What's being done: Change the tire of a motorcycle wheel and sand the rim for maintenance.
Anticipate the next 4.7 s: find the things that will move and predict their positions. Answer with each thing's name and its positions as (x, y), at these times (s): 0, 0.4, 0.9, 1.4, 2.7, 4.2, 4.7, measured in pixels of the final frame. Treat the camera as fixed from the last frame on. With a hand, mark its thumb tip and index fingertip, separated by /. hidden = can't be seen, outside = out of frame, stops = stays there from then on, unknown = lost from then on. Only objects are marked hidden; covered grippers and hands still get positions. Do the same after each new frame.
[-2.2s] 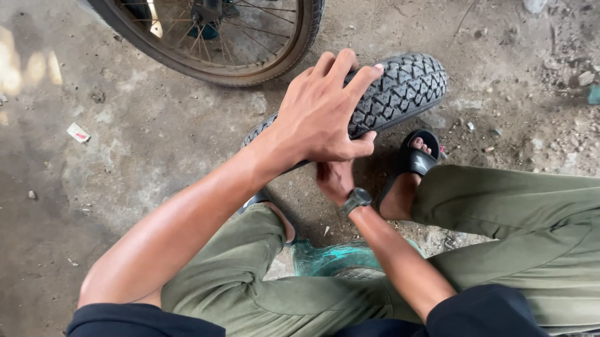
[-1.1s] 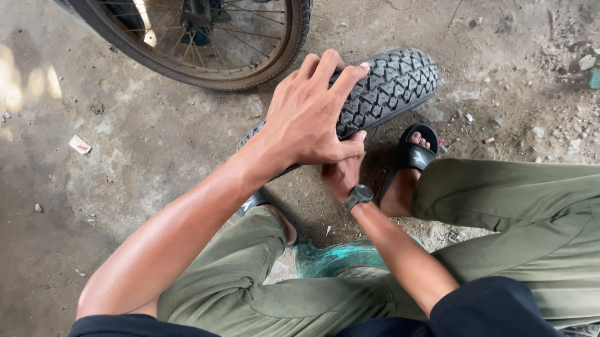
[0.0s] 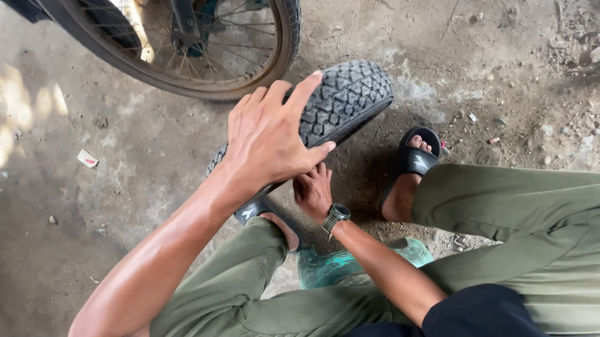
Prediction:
small wheel with black treaded tire: (309, 124) (312, 127) (318, 129) (314, 131) (310, 134) stops
left hand: (329, 149)/(317, 74) (323, 157)/(313, 79) (319, 157)/(310, 85) (306, 159)/(295, 92) (307, 162)/(299, 93) stops
right hand: (300, 184)/(298, 183) (289, 189)/(292, 192) (288, 188)/(285, 180) (292, 181)/(285, 174) (283, 185)/(285, 188) (294, 180)/(295, 182) (289, 182)/(288, 182)

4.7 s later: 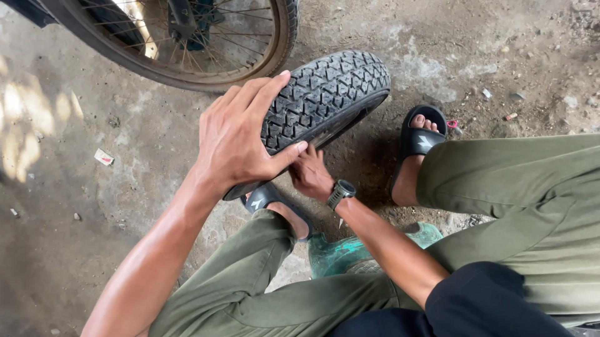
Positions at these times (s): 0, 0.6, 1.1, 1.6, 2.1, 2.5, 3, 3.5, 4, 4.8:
right hand: (293, 167)/(293, 167) (293, 166)/(294, 169) (299, 167)/(296, 172) (300, 166)/(303, 167) (295, 171)/(292, 173) (301, 173)/(300, 174) (295, 176)/(292, 176) (287, 178)/(284, 177) (283, 175)/(275, 167) (291, 171)/(291, 172)

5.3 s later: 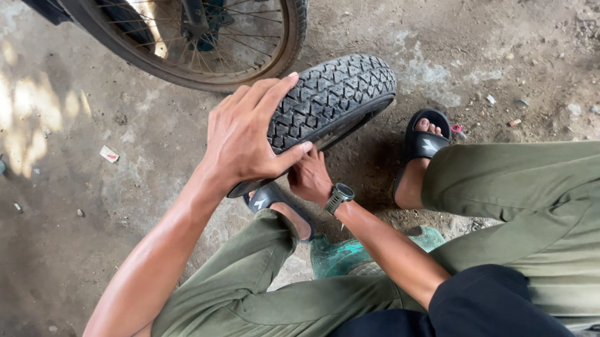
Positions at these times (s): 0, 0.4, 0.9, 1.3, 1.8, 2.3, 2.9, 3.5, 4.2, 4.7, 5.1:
right hand: (294, 175)/(293, 165) (300, 173)/(299, 170) (292, 175)/(286, 172) (301, 170)/(300, 172) (302, 171)/(299, 172) (299, 169)/(294, 172) (293, 171)/(293, 178) (292, 168)/(290, 168) (295, 171)/(290, 170) stops

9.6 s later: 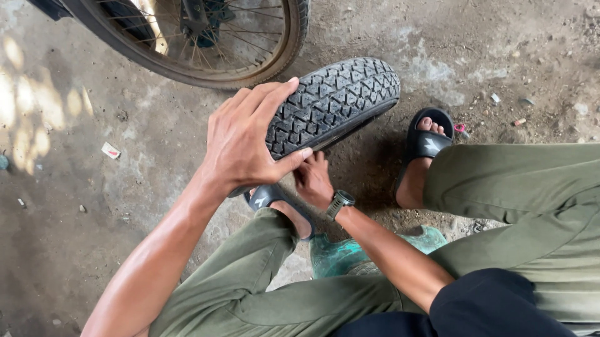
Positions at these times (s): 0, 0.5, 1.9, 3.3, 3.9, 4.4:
small wheel with black treaded tire: (310, 116) (309, 117) (310, 118) (305, 121) stops
right hand: (299, 173)/(295, 171) (300, 171)/(297, 168) (296, 173)/(299, 179) (285, 168)/(290, 179) (296, 173)/(298, 180) (291, 175)/(290, 176)

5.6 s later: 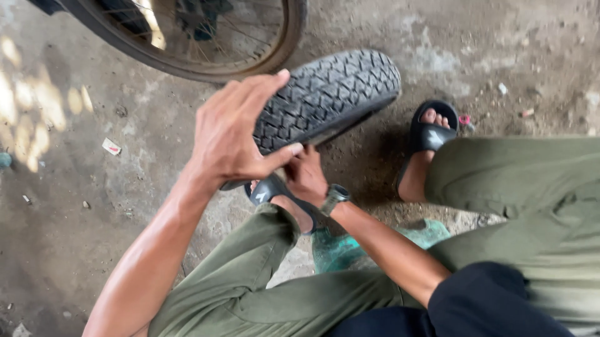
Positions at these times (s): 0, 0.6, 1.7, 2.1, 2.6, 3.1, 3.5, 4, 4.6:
small wheel with black treaded tire: (307, 110) (310, 107) (331, 96) (318, 89) (320, 87) (326, 84) (324, 87) stops
small piece of brown sandpaper: hidden hidden (318, 161) (319, 125) hidden hidden hidden hidden hidden
left hand: (295, 146)/(284, 74) (295, 145)/(284, 72) (294, 151)/(264, 56) (264, 144)/(243, 63) (280, 144)/(254, 64) (284, 139)/(254, 73) stops
right hand: (286, 170)/(282, 162) (283, 164)/(280, 165) (314, 173)/(306, 163) (319, 144)/(314, 125) (308, 138)/(302, 133) (296, 148)/(294, 142) (302, 146)/(296, 141) (302, 145)/(296, 136) (287, 152)/(279, 133)

